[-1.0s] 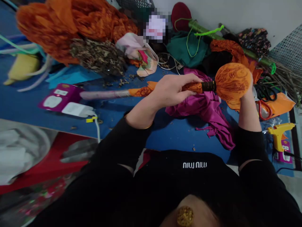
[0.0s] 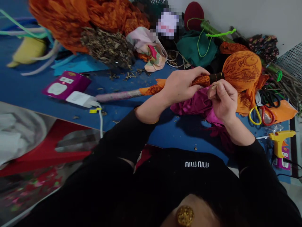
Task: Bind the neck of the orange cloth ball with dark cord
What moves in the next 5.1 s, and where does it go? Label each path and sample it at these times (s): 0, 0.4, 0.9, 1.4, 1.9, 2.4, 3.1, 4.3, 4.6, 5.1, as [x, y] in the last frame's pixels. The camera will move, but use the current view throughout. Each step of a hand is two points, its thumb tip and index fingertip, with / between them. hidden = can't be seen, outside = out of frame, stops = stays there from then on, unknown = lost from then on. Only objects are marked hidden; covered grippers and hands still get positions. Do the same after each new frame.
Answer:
cloth-wrapped stick with orange ball head: [163, 88] [163, 89] [164, 92] [165, 92] [166, 93] [164, 94] [163, 94] [172, 89] [172, 88] [176, 89]
dark cord with small spool: [216, 79] [218, 81] [217, 87] [219, 90] [220, 90] [217, 89] [218, 89] [242, 82] [242, 81] [224, 96]
left hand: [199, 86]/[206, 74] [203, 87]/[206, 79] [202, 93]/[206, 84] [201, 94]/[204, 88] [201, 95]/[204, 88] [200, 96]/[206, 89] [205, 93]/[210, 88] [210, 99]/[219, 98] [208, 98]/[220, 99] [210, 102]/[220, 101]
right hand: [219, 82]/[210, 96] [217, 83]/[211, 98] [226, 76]/[217, 89] [223, 73]/[214, 84] [233, 71]/[218, 82] [219, 73]/[209, 83] [219, 72]/[210, 78] [247, 65]/[245, 74] [245, 67]/[240, 72] [217, 72]/[225, 79]

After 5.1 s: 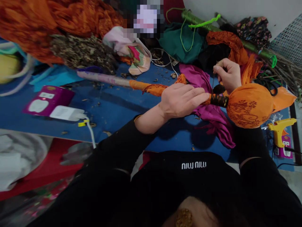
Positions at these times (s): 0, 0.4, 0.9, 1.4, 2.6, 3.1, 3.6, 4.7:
cloth-wrapped stick with orange ball head: [159, 90] [159, 90] [158, 90] [148, 87] [153, 87] [149, 88] [149, 91] [137, 87]
dark cord with small spool: [218, 90] [217, 91] [217, 91] [210, 70] [198, 71] [206, 91] [205, 85] [206, 82]
left hand: [201, 99]/[210, 97] [200, 101]/[211, 97] [197, 92]/[209, 87] [188, 79]/[199, 65] [189, 78]/[195, 69] [189, 85]/[195, 77] [190, 91]/[196, 84] [191, 86]/[197, 81]
right hand: [207, 65]/[216, 71] [205, 70]/[213, 76] [201, 76]/[206, 77] [196, 77]/[196, 85] [200, 78]/[202, 96] [216, 65]/[209, 80] [212, 64]/[206, 76] [225, 56]/[225, 71]

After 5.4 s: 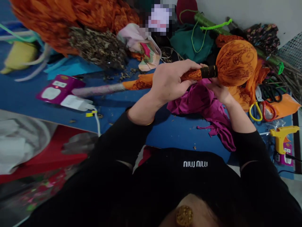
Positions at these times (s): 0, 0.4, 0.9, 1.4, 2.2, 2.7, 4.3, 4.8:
cloth-wrapped stick with orange ball head: [150, 81] [151, 81] [159, 84] [159, 85] [155, 89] [150, 90] [199, 58] [201, 56]
dark cord with small spool: [209, 74] [205, 68] [210, 75] [206, 78] [211, 86] [211, 84] [227, 89] [223, 84]
left hand: [191, 79]/[201, 68] [192, 77]/[199, 67] [194, 82]/[201, 72] [196, 83]/[199, 77] [197, 91]/[199, 86] [197, 92]/[203, 88] [208, 67]/[216, 50] [211, 65]/[219, 55]

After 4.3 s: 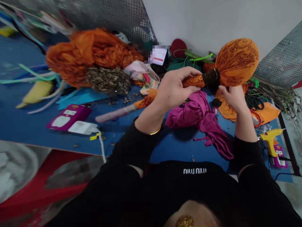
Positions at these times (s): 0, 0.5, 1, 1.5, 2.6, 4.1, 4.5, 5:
cloth-wrapped stick with orange ball head: [189, 83] [190, 81] [191, 83] [164, 98] [162, 102] [191, 86] [188, 81] [165, 97]
dark cord with small spool: [217, 102] [208, 100] [208, 101] [211, 86] [213, 101] [215, 87] [212, 78] [206, 93]
left hand: [196, 88]/[201, 76] [199, 86]/[204, 78] [197, 87]/[201, 81] [202, 92]/[206, 89] [202, 99]/[208, 96] [200, 90]/[206, 83] [197, 85]/[204, 77] [202, 88]/[206, 80]
right hand: [220, 86]/[219, 79] [210, 94]/[205, 98] [214, 89]/[210, 100] [219, 94]/[211, 103] [219, 80]/[213, 87] [218, 83]/[219, 88] [201, 89]/[200, 95] [216, 83]/[211, 95]

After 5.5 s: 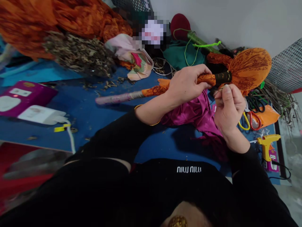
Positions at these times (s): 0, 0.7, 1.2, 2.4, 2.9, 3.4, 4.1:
cloth-wrapped stick with orange ball head: [163, 88] [159, 90] [150, 89] [141, 66] [189, 70] [192, 71] [197, 80]
dark cord with small spool: [215, 91] [217, 95] [217, 95] [210, 88] [217, 72] [215, 86] [222, 83]
left hand: [205, 84]/[210, 78] [203, 89]/[207, 84] [202, 93]/[205, 89] [191, 86]/[199, 79] [202, 80]/[209, 72] [202, 78]/[207, 76] [205, 86]/[209, 82]
right hand: [226, 87]/[212, 98] [231, 80]/[218, 90] [225, 76]/[216, 87] [249, 71]/[250, 77] [208, 87]/[208, 77] [228, 95]/[214, 99] [228, 90]/[212, 102]

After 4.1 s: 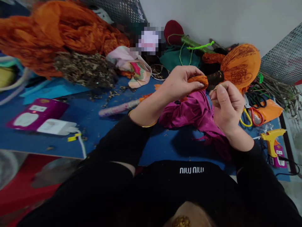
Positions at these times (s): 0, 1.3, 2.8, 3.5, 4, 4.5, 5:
cloth-wrapped stick with orange ball head: [193, 81] [157, 95] [187, 77] [155, 91] [162, 90] [159, 92] [158, 94]
dark cord with small spool: [215, 80] [217, 88] [214, 76] [206, 99] [205, 97] [209, 97] [211, 98]
left hand: [201, 85]/[206, 81] [201, 91]/[210, 83] [198, 84]/[204, 76] [199, 82]/[204, 73] [200, 81]/[202, 74] [200, 86]/[203, 80] [201, 91]/[204, 84]
right hand: [220, 87]/[208, 100] [222, 70]/[216, 83] [205, 84]/[207, 83] [215, 84]/[210, 96] [212, 86]/[207, 100] [228, 74]/[217, 84] [220, 71]/[213, 85]

